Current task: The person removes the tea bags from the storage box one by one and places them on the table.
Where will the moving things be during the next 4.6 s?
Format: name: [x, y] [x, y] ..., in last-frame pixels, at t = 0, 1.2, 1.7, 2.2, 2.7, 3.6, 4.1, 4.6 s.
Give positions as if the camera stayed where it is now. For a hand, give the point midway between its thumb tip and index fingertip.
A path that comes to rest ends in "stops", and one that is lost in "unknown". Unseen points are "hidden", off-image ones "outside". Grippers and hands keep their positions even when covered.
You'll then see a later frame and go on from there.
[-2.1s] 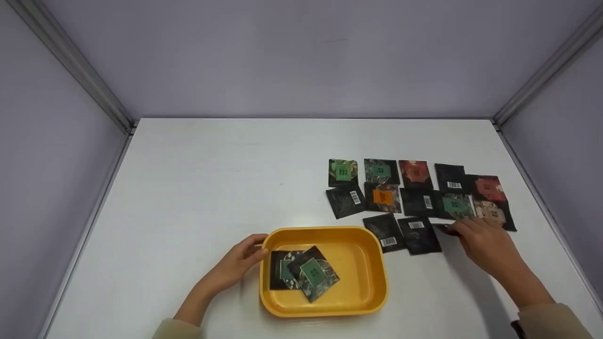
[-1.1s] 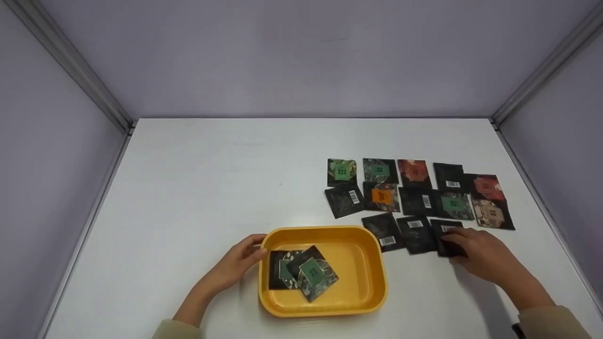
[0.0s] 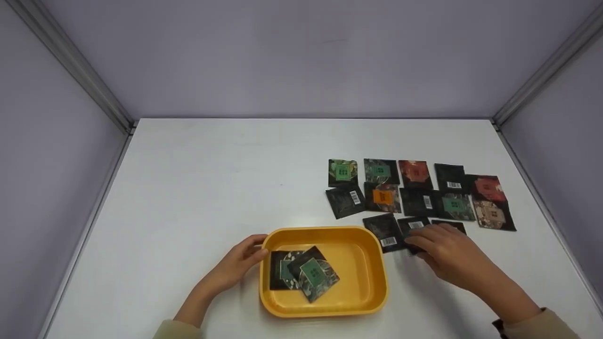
green-label black tea bag: [313, 274] [313, 274] [313, 274] [311, 263] [311, 261] [308, 257] [314, 255] [327, 262]
right hand: [411, 246] [343, 274] [320, 286] [302, 286] [297, 288] [297, 279] [305, 273] [324, 270]

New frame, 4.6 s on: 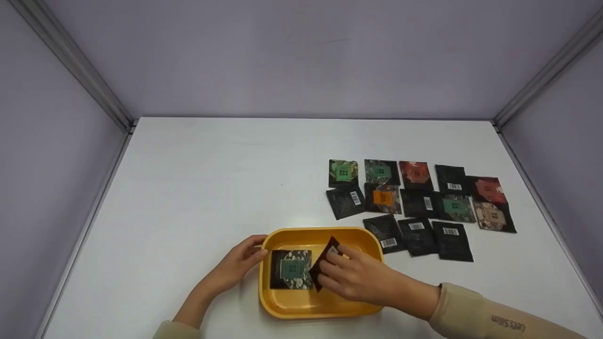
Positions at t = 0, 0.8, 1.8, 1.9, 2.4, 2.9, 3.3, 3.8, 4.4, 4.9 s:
green-label black tea bag: [327, 263] [367, 258] [422, 241] [428, 241] [457, 235] [485, 234] [489, 239] [487, 242] [487, 242] [492, 244]
right hand: [324, 271] [370, 268] [430, 241] [436, 240] [467, 234] [494, 234] [496, 245] [487, 253] [486, 255] [458, 245]

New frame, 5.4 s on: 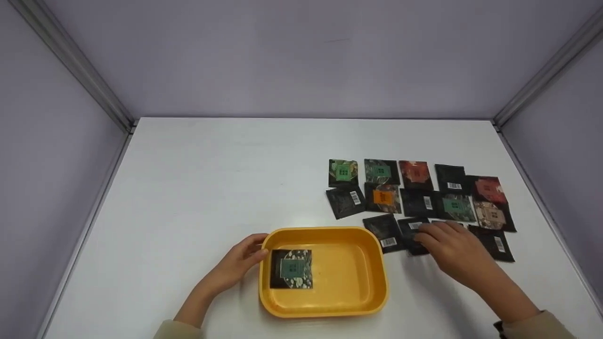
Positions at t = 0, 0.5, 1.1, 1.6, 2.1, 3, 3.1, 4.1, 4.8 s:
teal-label black tea bag: [291, 268] [291, 268] [291, 268] [291, 268] [293, 264] [294, 257] [295, 257] [364, 242] [452, 216]
right hand: [419, 238] [358, 246] [304, 274] [286, 270] [284, 272] [281, 277] [281, 277] [355, 247] [445, 220]

